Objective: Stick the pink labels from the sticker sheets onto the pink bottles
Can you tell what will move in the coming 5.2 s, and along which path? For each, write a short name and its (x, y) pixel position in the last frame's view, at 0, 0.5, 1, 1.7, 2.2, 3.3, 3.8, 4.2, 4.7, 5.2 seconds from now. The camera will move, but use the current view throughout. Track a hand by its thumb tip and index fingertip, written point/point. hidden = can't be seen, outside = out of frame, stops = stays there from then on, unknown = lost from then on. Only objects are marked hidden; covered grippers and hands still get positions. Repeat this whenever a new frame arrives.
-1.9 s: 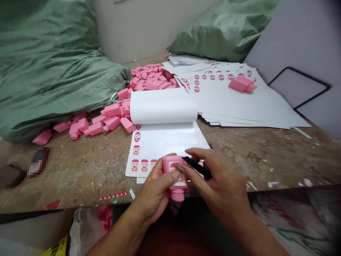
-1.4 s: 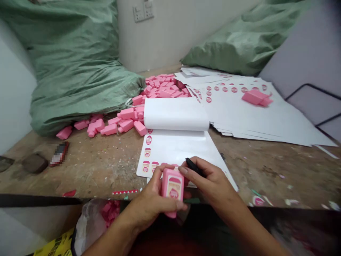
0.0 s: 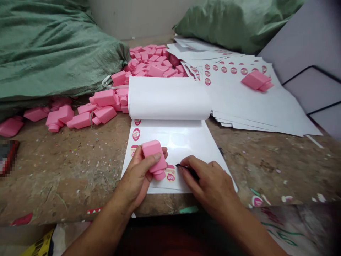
black tweezers: (188, 170) (187, 170) (212, 222) (218, 193) (214, 188) (217, 186) (191, 172) (188, 174) (186, 176) (187, 171)
pink bottle: (155, 159) (153, 159) (150, 156) (178, 195) (182, 196) (182, 200) outside hidden hidden hidden
pink bottle: (106, 114) (106, 114) (106, 114) (106, 114) (106, 114) (106, 114) (106, 114) (106, 114) (109, 117) (155, 156)
pink and cream label: (170, 174) (170, 174) (178, 214) (192, 203) (191, 198) (184, 197) hidden hidden hidden hidden
left hand: (161, 152)/(157, 144) (158, 152)/(155, 146) (154, 150)/(152, 143) (157, 162)/(182, 161) (165, 165)/(178, 163) (207, 218)/(179, 168) outside/(95, 221) (93, 120)/(97, 114) (115, 125)/(111, 111) (158, 149)/(155, 142)
right hand: (184, 166)/(181, 169) (181, 165)/(181, 169) (186, 222)/(176, 211) (193, 187)/(200, 181) (191, 184)/(196, 178) (194, 183)/(194, 173) (172, 174)/(175, 173) unknown

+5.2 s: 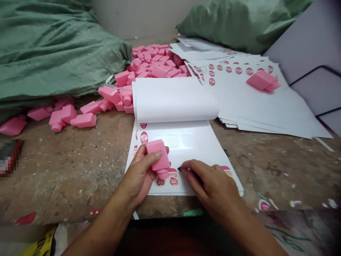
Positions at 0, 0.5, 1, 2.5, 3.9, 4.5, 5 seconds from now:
black tweezers: (191, 174) (190, 173) (190, 172) (225, 200) (232, 186) (212, 184) (186, 176)
pink bottle: (159, 158) (159, 158) (158, 157) (182, 200) (186, 203) (150, 218) hidden
pink and cream label: (173, 177) (173, 177) (173, 177) (188, 197) (182, 191) (150, 212) hidden
left hand: (162, 151)/(158, 143) (162, 151)/(159, 144) (160, 149)/(158, 143) (167, 166)/(179, 164) (205, 209)/(184, 172) outside/(145, 180) (82, 133)/(86, 118)
right hand: (185, 170)/(181, 172) (186, 166)/(182, 171) (185, 167)/(182, 172) (197, 194)/(206, 187) (207, 179)/(205, 180) (190, 184)/(188, 176) (171, 180)/(167, 174)

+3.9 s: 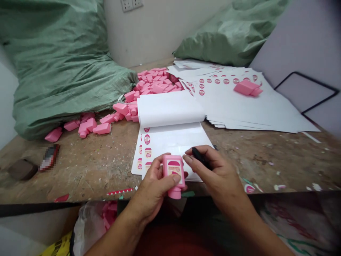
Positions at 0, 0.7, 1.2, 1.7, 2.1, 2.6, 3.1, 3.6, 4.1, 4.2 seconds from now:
black tweezers: (201, 159) (192, 162) (179, 163) (180, 165) (176, 164) (176, 164) (181, 192) (187, 163) stops
pink bottle: (174, 175) (150, 187) hidden hidden hidden hidden hidden hidden hidden hidden
pink bottle: (102, 129) (102, 129) (106, 128) (111, 136) (154, 155) (153, 154) (152, 153) (167, 170) stops
pink and cream label: (174, 172) (151, 191) hidden hidden hidden hidden hidden hidden hidden hidden
pink and cream label: (159, 166) (159, 166) (159, 166) (159, 166) (159, 166) (159, 166) (157, 186) (171, 169) stops
left hand: (184, 174)/(174, 157) (154, 214)/(148, 166) (102, 137)/(105, 126) (115, 132)/(112, 124) (152, 146)/(152, 141) (150, 146)/(151, 142) (150, 146)/(150, 142) (152, 148)/(167, 149) (153, 151)/(165, 148) (153, 152)/(165, 149)
right hand: (185, 156)/(186, 159) (176, 162)/(178, 160) (166, 166)/(165, 164) (174, 163)/(172, 162) (170, 158)/(170, 164) (170, 161)/(170, 163) (168, 193)/(158, 183) (173, 161)/(175, 149) stops

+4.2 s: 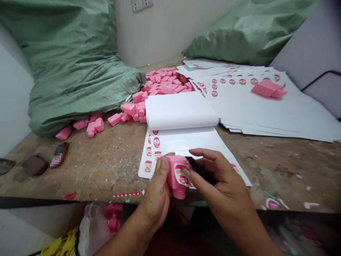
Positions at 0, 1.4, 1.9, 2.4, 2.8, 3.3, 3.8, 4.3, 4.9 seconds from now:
black tweezers: (201, 171) hidden (186, 171) (195, 154) (183, 171) (178, 170) (180, 170) (179, 170) (178, 181)
pink bottle: (99, 124) (99, 124) (107, 123) (168, 154) (156, 148) stops
left hand: (164, 156)/(176, 154) (97, 147)/(99, 140) (109, 123)/(107, 117) (170, 163)/(162, 149) (158, 142)/(159, 140) (156, 144)/(156, 140) stops

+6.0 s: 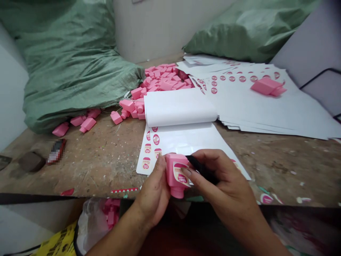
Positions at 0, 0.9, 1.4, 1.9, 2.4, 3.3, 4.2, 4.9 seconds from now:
black tweezers: (201, 169) (199, 167) (190, 162) (216, 161) (237, 160) (229, 173) (229, 174) (248, 171)
pink bottle: (177, 174) (178, 176) (171, 187) hidden hidden hidden hidden hidden
pink bottle: (88, 124) (88, 124) (88, 124) (88, 124) (97, 120) (192, 153) (189, 152) (194, 168)
pink and cream label: (181, 175) (181, 174) (171, 182) hidden hidden hidden hidden hidden
pink and cream label: (213, 165) (213, 165) (213, 165) (213, 165) (213, 165) (213, 165) (210, 171) (225, 175)
left hand: (162, 149)/(179, 149) (188, 175)/(182, 158) (181, 193)/(169, 166) (87, 135)/(85, 132) (106, 120)/(101, 111) (208, 142)/(203, 140) (197, 140)/(197, 139) (202, 154)/(200, 150)
right hand: (187, 167)/(190, 162) (185, 163)/(186, 158) (178, 163)/(180, 167) unknown

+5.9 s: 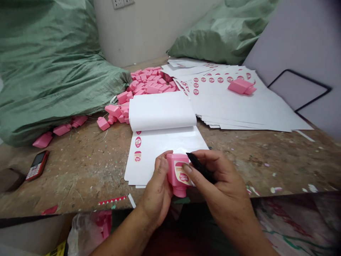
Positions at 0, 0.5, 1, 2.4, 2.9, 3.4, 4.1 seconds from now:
black tweezers: (201, 168) (202, 168) (200, 169) (210, 158) (219, 169) (227, 178) (222, 172)
pink bottle: (178, 174) (179, 174) (179, 173) (144, 197) hidden hidden hidden
pink bottle: (103, 124) (103, 124) (103, 124) (103, 124) (103, 124) (128, 133) (186, 155)
pink and cream label: (183, 174) (185, 174) (185, 174) (141, 202) hidden hidden hidden
left hand: (164, 154)/(174, 153) (165, 155)/(174, 153) (181, 164)/(174, 154) (141, 181)/(147, 173) (98, 136)/(100, 132) unknown
right hand: (187, 164)/(190, 159) (186, 164)/(189, 158) (186, 164)/(187, 159) (194, 157)/(192, 157) unknown

